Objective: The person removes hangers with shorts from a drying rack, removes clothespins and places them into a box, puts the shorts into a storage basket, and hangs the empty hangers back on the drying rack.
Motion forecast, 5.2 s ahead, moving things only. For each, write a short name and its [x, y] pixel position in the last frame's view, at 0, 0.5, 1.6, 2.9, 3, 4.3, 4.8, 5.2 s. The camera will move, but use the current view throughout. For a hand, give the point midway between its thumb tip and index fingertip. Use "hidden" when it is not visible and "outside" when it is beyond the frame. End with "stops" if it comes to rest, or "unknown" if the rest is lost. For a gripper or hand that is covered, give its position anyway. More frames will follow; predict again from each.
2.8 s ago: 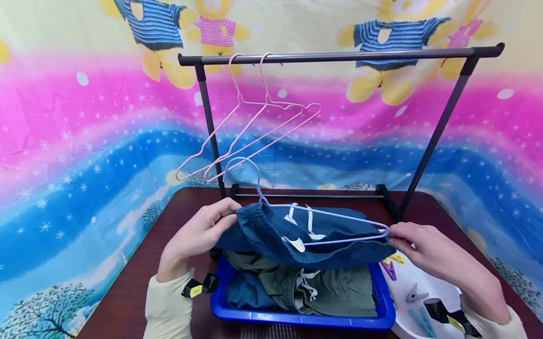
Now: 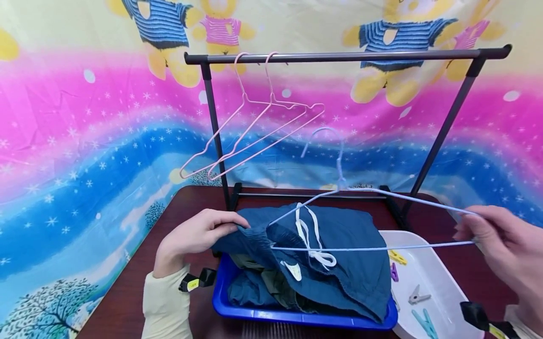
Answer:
light blue wire hanger: [352, 215] [390, 179] [372, 175] [377, 121] [377, 119] [397, 114] [390, 126] [384, 129]
left hand: [246, 229] [244, 237] [220, 174] [221, 153] stops
right hand: [468, 216] [524, 211] [505, 194] [496, 142] [496, 140] [485, 128] [470, 143] [446, 163]

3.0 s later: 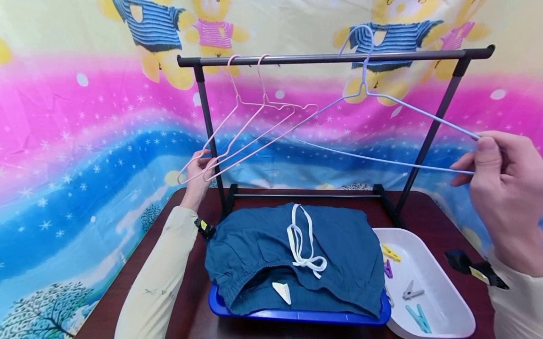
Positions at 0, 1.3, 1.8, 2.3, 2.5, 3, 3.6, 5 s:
light blue wire hanger: [367, 119] [386, 114] [380, 126] [374, 129] stops
left hand: [216, 154] [216, 155] [216, 155] [215, 156] [213, 162] [217, 180] [230, 198] [238, 218]
right hand: [477, 137] [468, 126] [454, 140] [432, 161] [425, 172] [412, 193] [363, 201] [350, 216]

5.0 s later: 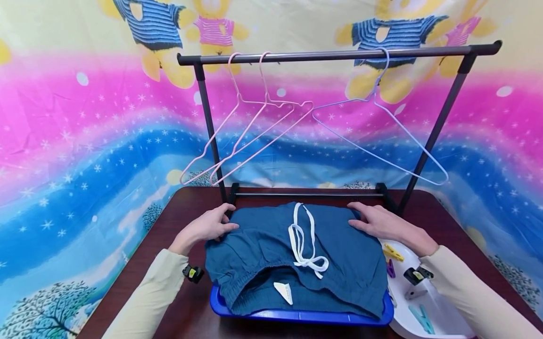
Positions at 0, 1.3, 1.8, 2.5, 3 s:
teal shorts with white drawstring: [297, 258] [299, 247] [300, 249] [301, 257] hidden
left hand: [239, 218] [238, 194] [246, 209] [262, 260] unknown
right hand: [353, 216] [360, 198] [356, 215] [354, 250] unknown

